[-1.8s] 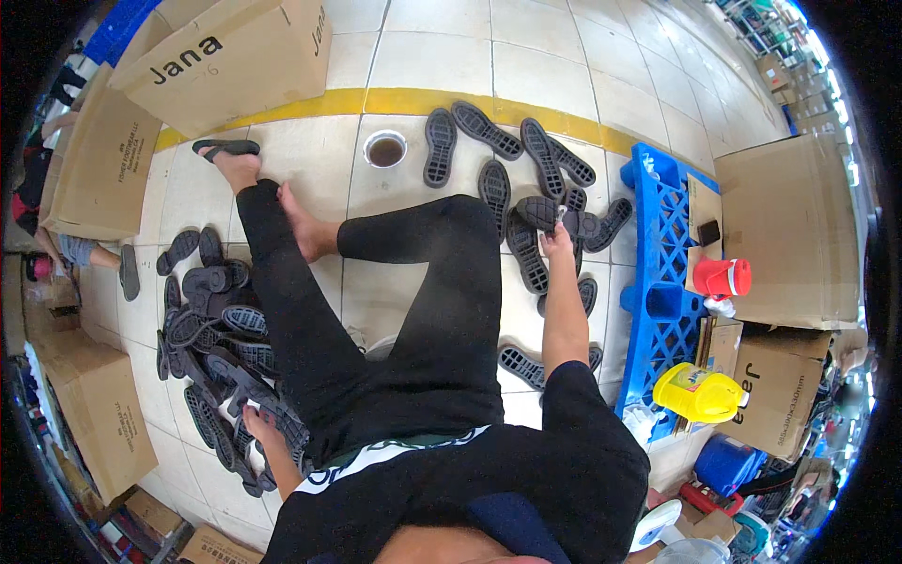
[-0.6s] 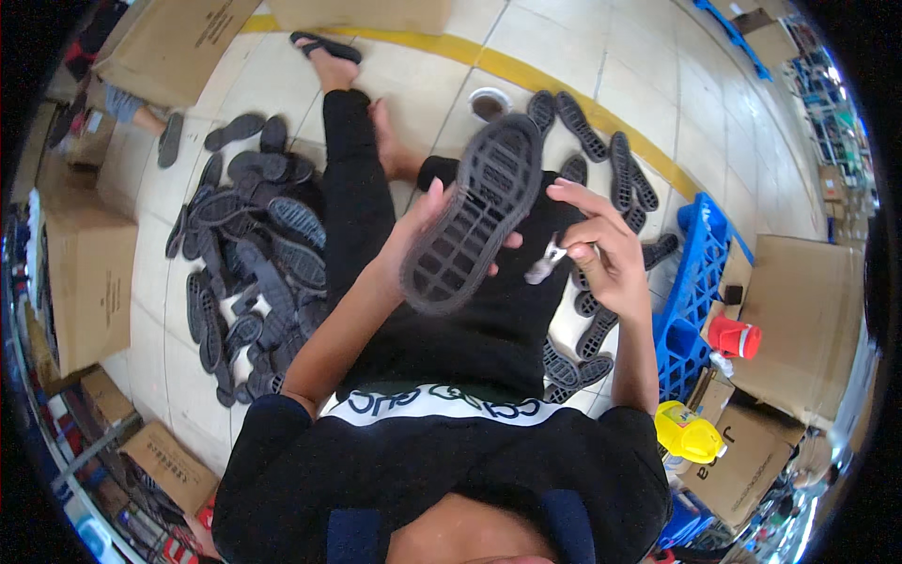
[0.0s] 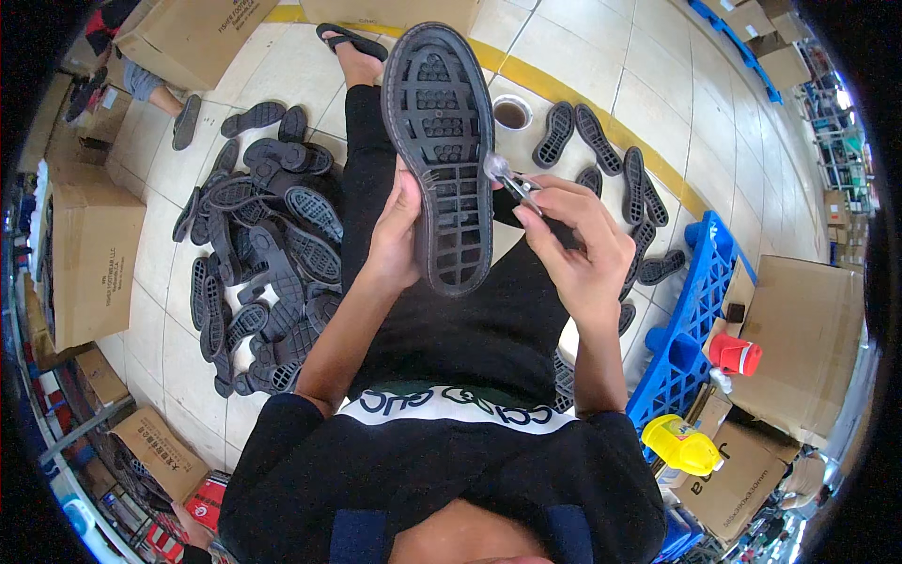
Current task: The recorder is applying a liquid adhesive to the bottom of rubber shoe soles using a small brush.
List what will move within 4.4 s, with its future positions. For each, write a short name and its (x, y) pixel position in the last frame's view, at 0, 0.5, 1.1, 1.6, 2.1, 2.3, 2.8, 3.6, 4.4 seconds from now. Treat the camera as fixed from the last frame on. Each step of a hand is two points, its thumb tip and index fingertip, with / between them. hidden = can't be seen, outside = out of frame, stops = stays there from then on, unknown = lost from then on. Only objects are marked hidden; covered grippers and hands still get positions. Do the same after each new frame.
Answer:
small metal clip brush with swab tip: (512, 182) (621, 182) (627, 315) (620, 328) (604, 191) (567, 132) (484, 144) (510, 160) (527, 125)
black rubber shoe sole: (443, 158) (433, 119) (595, 203) (607, 205) stops
black rubber shoe sole: hidden hidden hidden hidden hidden hidden (328, 366) (338, 143) (439, 143)
left hand: (388, 165)/(450, 145) (341, 158)/(472, 107) (606, 184)/(623, 194) (510, 177)/(525, 178) (293, 329)/(281, 335) (320, 322)/(303, 322) (315, 358)/(291, 325) (284, 137)/(347, 116) (416, 138)/(436, 142)
right hand: (526, 215)/(541, 201) (621, 215)/(622, 213) (622, 325)/(620, 313) (616, 338)/(614, 329) (603, 214)/(592, 197) (573, 151)/(556, 135) (495, 153)/(488, 148) (519, 164)/(511, 166) (528, 124)/(532, 126)

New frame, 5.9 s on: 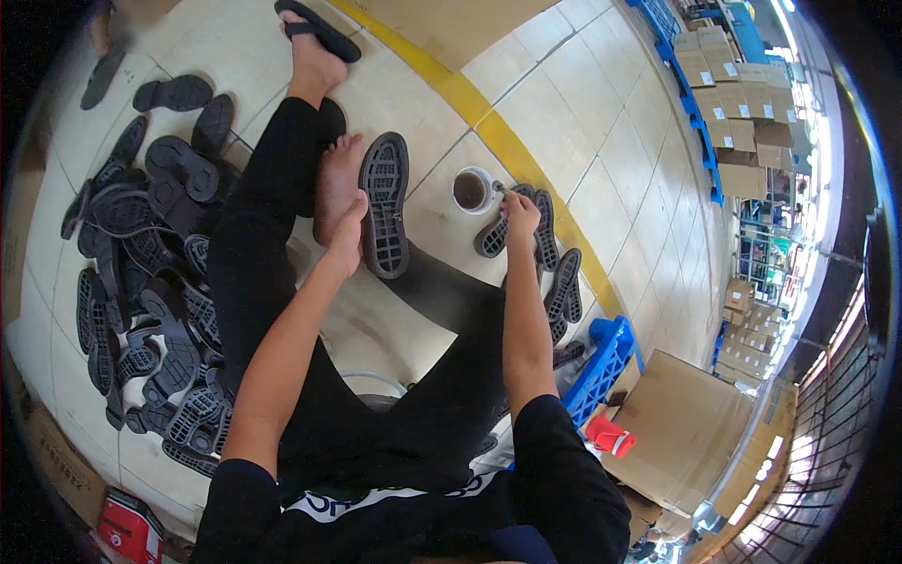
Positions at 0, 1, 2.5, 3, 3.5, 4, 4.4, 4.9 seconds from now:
small metal clip brush with swab tip: (502, 190) (536, 329) (477, 468) (585, 430) (575, 377) (477, 441) (454, 471) (451, 462)
black rubber shoe sole: (385, 206) (468, 368) (465, 388) (471, 435) (462, 429) (443, 399) (423, 398) (439, 407)
left hand: (362, 192)/(386, 197) (440, 400)/(468, 346) (393, 396)/(496, 351) (410, 446)/(492, 404) (406, 444)/(479, 395) (373, 416)/(452, 361) (336, 426)/(446, 359) (358, 413)/(448, 371)
right hand: (515, 192)/(512, 192) (552, 349)/(537, 342) (498, 471)/(503, 465) (583, 435)/(600, 444) (556, 392)/(587, 400) (487, 449)/(506, 453) (464, 480)/(480, 475) (470, 476)/(473, 477)

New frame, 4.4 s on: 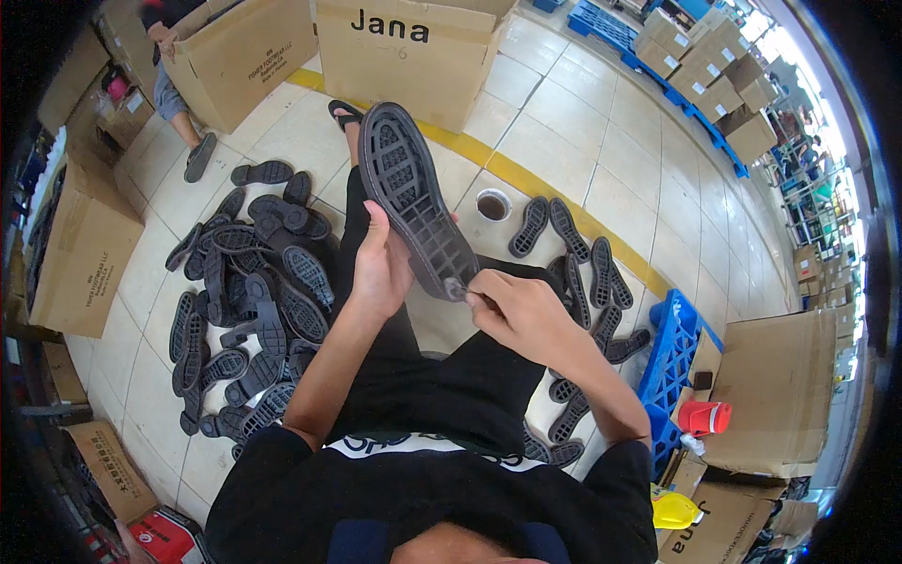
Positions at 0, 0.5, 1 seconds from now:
small metal clip brush with swab tip: (459, 290) (435, 232) (446, 233)
black rubber shoe sole: (416, 202) (434, 225) (432, 226)
left hand: (366, 198)/(428, 188) (381, 210)/(436, 205) (375, 205)/(436, 204)
right hand: (474, 308)/(484, 297) (464, 272)/(457, 252) (475, 277)/(467, 258)

